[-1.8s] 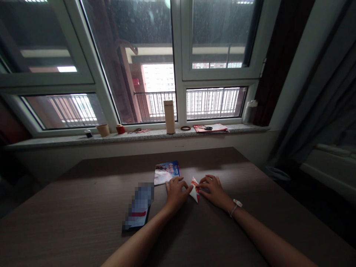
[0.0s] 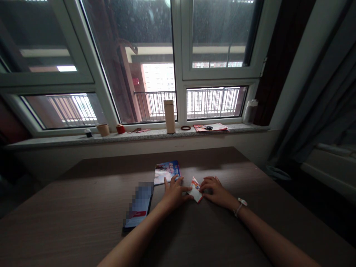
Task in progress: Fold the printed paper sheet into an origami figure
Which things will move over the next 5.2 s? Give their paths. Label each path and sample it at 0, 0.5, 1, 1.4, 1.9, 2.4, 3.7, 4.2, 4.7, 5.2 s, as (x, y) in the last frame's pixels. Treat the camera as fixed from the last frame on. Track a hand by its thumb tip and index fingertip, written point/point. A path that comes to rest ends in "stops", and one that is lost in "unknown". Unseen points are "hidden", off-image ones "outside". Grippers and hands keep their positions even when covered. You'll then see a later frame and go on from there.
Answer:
left hand: (192, 198)/(192, 189) (192, 193)/(191, 190) (191, 192)/(192, 191) (190, 193)/(193, 191) (192, 193)/(194, 192) (192, 189)/(192, 191) stops
right hand: (203, 194)/(199, 193) (202, 196)/(200, 195) (203, 189)/(201, 190) (203, 193)/(200, 191) (202, 190)/(200, 190) stops

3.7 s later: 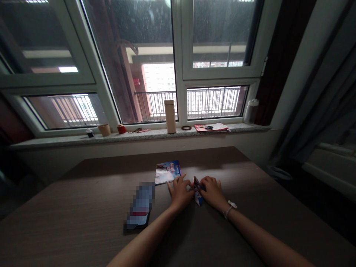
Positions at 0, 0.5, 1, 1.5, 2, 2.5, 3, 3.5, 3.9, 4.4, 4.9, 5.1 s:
left hand: (192, 190)/(192, 188) (193, 190)/(192, 188) (193, 189)/(192, 188) (192, 189)/(192, 185) (192, 188)/(193, 189) (192, 189)/(193, 189) (192, 189)/(193, 187) (198, 198)/(191, 188) stops

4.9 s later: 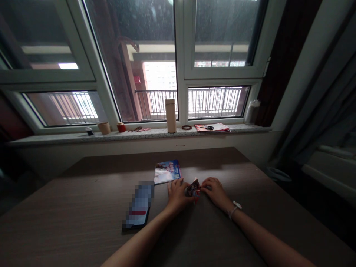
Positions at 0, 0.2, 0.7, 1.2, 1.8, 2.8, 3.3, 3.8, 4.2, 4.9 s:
folded printed origami paper: (194, 190) (194, 190) (193, 190) (195, 191) (200, 195) (198, 202) (199, 202) (197, 202) (199, 204) (193, 196)
left hand: (196, 199)/(191, 187) (196, 200)/(192, 188) (196, 200)/(191, 188) (197, 201)/(192, 189) (197, 196)/(193, 195) (192, 185)/(193, 186) (194, 187)/(194, 188) (192, 185)/(194, 186) (192, 186)/(192, 186) (187, 181)/(189, 182)

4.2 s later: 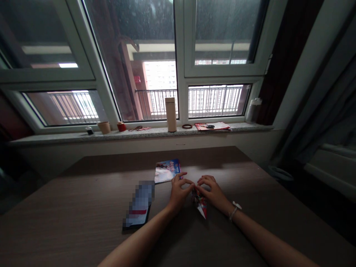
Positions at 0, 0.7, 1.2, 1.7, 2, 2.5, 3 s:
folded printed origami paper: (200, 203) (194, 195) (196, 189) stops
left hand: (192, 185)/(193, 185) (188, 180)/(189, 181) (191, 181)/(191, 177) (191, 186)/(192, 184) stops
right hand: (197, 187)/(198, 188) (199, 189)/(199, 190) (202, 185)/(201, 186) (201, 189)/(200, 188) (200, 192)/(199, 188) (198, 199)/(199, 188) (198, 202)/(200, 188)

